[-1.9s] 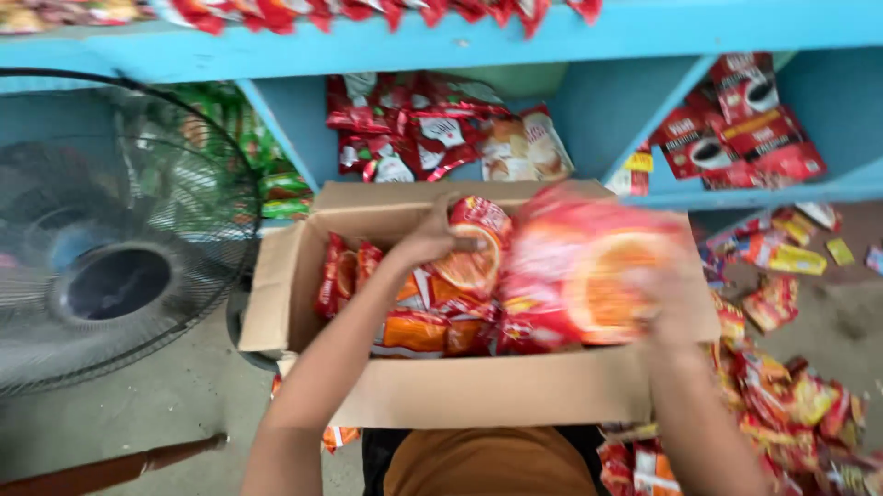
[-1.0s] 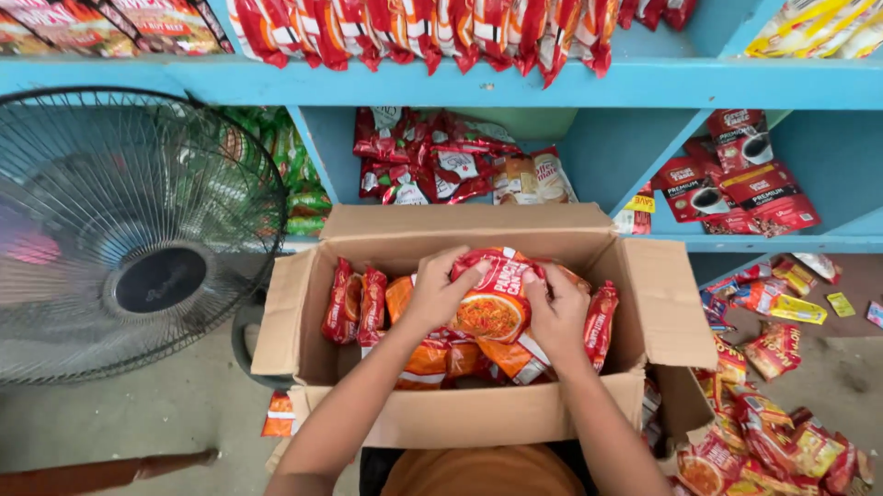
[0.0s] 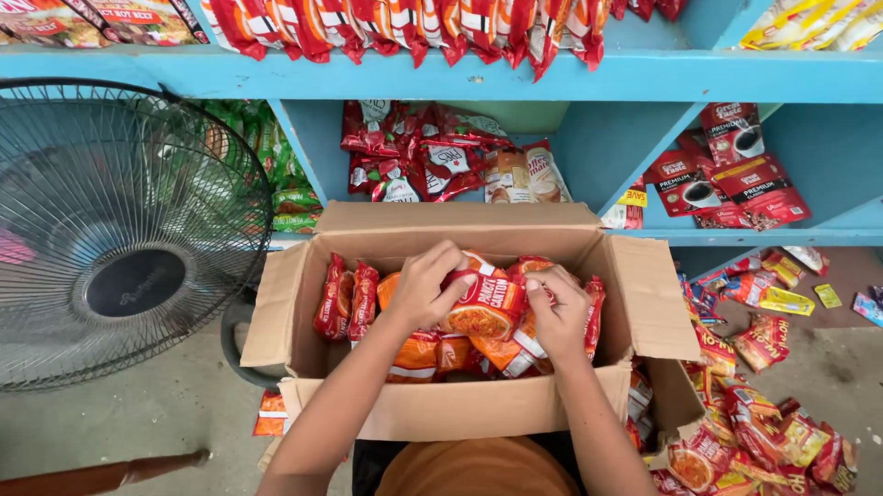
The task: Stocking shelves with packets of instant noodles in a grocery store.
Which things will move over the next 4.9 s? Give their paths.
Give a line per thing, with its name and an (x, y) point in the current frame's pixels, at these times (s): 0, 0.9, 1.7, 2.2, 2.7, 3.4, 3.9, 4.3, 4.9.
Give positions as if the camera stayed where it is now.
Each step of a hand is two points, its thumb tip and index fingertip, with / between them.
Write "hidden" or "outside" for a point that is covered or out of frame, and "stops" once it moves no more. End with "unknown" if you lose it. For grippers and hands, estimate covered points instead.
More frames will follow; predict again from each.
red Pancit Canton noodle packet: (487, 304) (493, 311) (486, 275) (514, 228) (529, 249) (502, 250) (484, 234) (496, 237) (524, 243)
open brown cardboard box: (465, 320) (465, 320) (465, 320) (465, 320) (465, 320) (465, 320) (467, 328) (475, 321) (498, 331)
left hand: (472, 275)/(459, 267) (467, 288)/(456, 282) (433, 233)/(428, 240) (479, 271)/(474, 231) (481, 279)/(480, 263) (489, 266)/(499, 255) (485, 252)/(494, 246) (497, 253)/(506, 244) (507, 290)/(514, 275)
right hand: (532, 281)/(529, 279) (553, 276)/(551, 282) (506, 282)/(530, 245) (531, 265)/(578, 229) (525, 285)/(529, 252) (504, 356)/(507, 327) (512, 430)/(528, 411) (511, 411)/(530, 395) (516, 331)/(563, 229)

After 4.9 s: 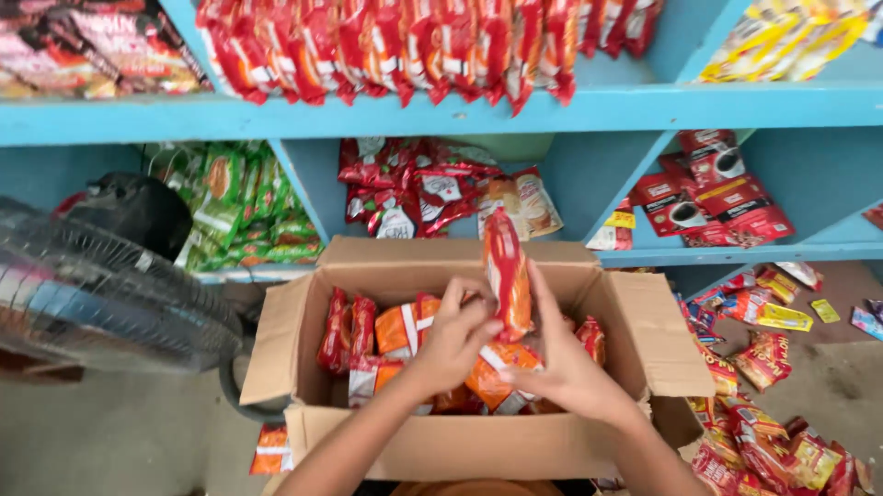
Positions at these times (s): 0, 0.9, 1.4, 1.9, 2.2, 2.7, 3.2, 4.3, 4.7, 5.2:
red Pancit Canton noodle packet: (506, 273) (518, 307) (542, 297) (667, 70) (620, 20) (595, 45) (586, 48) (585, 55) (577, 90) (577, 90)
left hand: (492, 319)/(498, 304) (489, 324)/(489, 283) (521, 326)/(524, 296) (660, 154)/(632, 82) (587, 83)/(604, 11) (551, 56)/(565, 56) (591, 41)/outside (606, 61)/(584, 0) (566, 132)/(562, 89) (474, 319)/(472, 314)
right hand: (501, 359)/(542, 259) (601, 284)/(577, 284) (616, 252)/(612, 271) (634, 147)/(713, 42) (629, 31)/outside (588, 80)/outside (576, 87)/outside (535, 117)/(583, 64) (575, 135)/(641, 45) (499, 366)/(496, 330)

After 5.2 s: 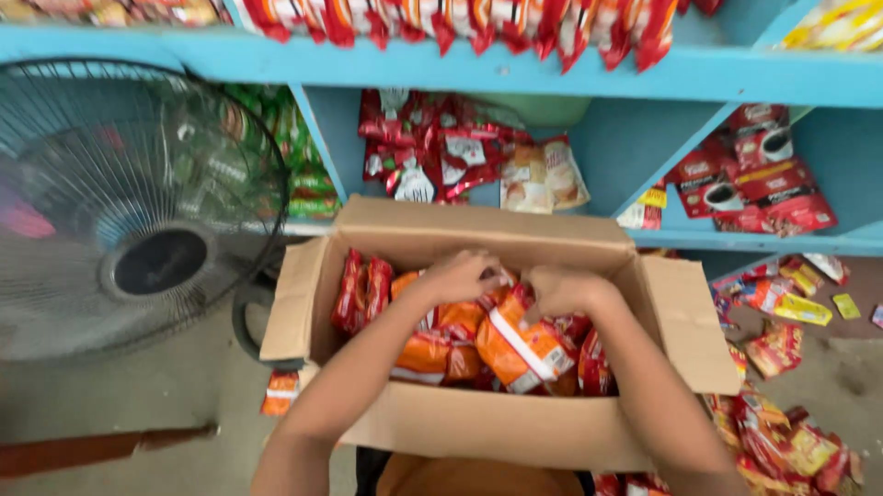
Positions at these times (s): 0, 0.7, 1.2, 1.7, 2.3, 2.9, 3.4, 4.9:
red Pancit Canton noodle packet: (524, 344) (519, 270) (523, 261) (519, 264) (518, 265) (503, 254) (515, 247) (517, 209)
left hand: (504, 278)/(501, 272) (497, 236)/(502, 240) (494, 236)/(491, 231) (490, 236)/(488, 230) (484, 239)/(484, 233) (473, 220)/(472, 223) (456, 201)/(451, 200) (462, 198)/(460, 193)
right hand: (526, 327)/(525, 292) (530, 230)/(534, 234) (536, 216)/(542, 212) (533, 217)/(541, 216) (532, 216)/(540, 213) (516, 237)/(517, 211) (545, 270)/(530, 245) (548, 198)/(538, 192)

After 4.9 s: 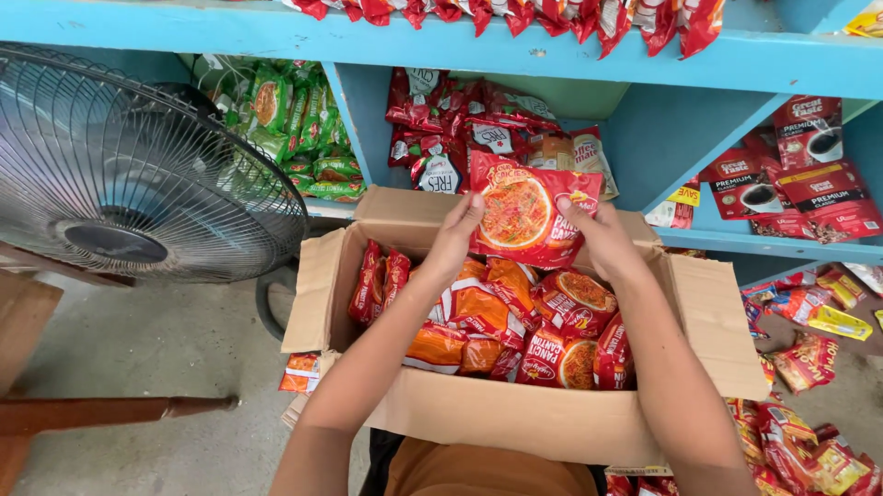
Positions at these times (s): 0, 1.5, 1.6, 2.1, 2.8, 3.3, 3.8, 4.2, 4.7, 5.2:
red Pancit Canton noodle packet: (533, 209) (552, 235) (555, 235) (520, 278) (457, 270) (457, 270) (457, 270) (457, 270) (457, 270) (476, 281)
open brown cardboard box: (504, 328) (514, 326) (510, 327) (517, 325) (509, 317) (508, 319) (507, 323) (514, 321) (522, 324) (514, 318)
left hand: (476, 198)/(474, 193) (352, 252)/(355, 259) (349, 259)/(341, 253) (369, 273)/(379, 228) (386, 271)/(368, 233) (399, 273)/(350, 209) (409, 282)/(380, 209) (398, 290)/(369, 216) (367, 263)/(369, 219) (378, 256)/(380, 217)
right hand: (565, 201)/(554, 194) (597, 199)/(598, 210) (600, 199)/(600, 208) (539, 230)/(535, 237) (384, 283)/(383, 273) (404, 272)/(399, 264) (386, 290)/(371, 278) (398, 297)/(373, 267) (415, 300)/(408, 283) (490, 279)/(499, 227)

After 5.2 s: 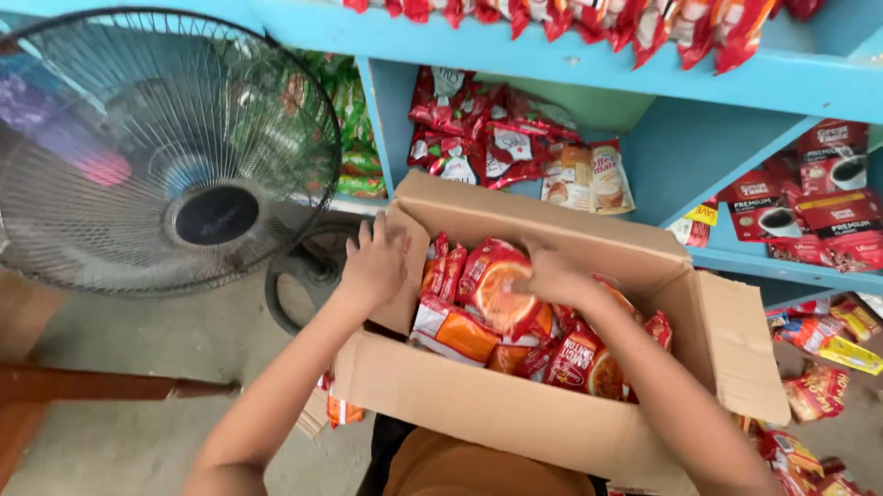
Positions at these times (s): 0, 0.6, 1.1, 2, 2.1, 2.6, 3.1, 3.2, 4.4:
red Pancit Canton noodle packet: (502, 288) (576, 201) (547, 240) (552, 244) (544, 256) (561, 244) (570, 233) (569, 231) (584, 247)
left hand: (399, 257)/(403, 218) (518, 208)/(512, 181) (489, 212)/(488, 217) (492, 220)/(485, 222) (495, 219)/(488, 218) (487, 208)/(484, 215) (505, 223)/(502, 218) (502, 221)/(499, 215) (528, 240)/(517, 208)
right hand: (509, 286)/(521, 235) (572, 233)/(575, 209) (552, 274)/(543, 250) (576, 247)/(574, 227) (567, 244)/(558, 235) (594, 214)/(580, 227) (614, 212)/(591, 216) (612, 212)/(590, 217) (628, 208)/(620, 213)

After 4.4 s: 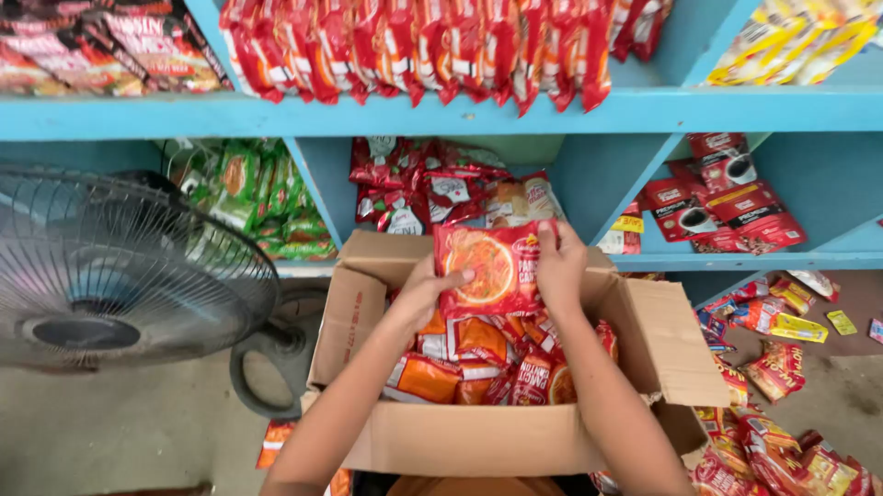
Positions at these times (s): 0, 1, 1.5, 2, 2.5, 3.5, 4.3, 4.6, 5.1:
red Pancit Canton noodle packet: (491, 269) outside (647, 20) (644, 22) (651, 31) outside (630, 58) stops
red Pancit Canton noodle packet: (509, 307) (509, 307) (509, 307) (509, 307) (509, 307) (509, 307) (493, 301) (487, 300) (499, 283)
left hand: (468, 265)/(454, 237) (659, 54)/outside (624, 80)/outside (596, 82)/outside outside (678, 73)/(681, 48) (483, 285)/(474, 286) (463, 302)/(479, 283) (491, 267)/(487, 259)
right hand: (549, 221)/(544, 227) (662, 14)/outside (638, 54)/outside (631, 65)/outside (631, 67)/(649, 6) (572, 242)/(587, 199) (497, 321)/(507, 292) (494, 323)/(505, 293) (508, 278)/(496, 255)

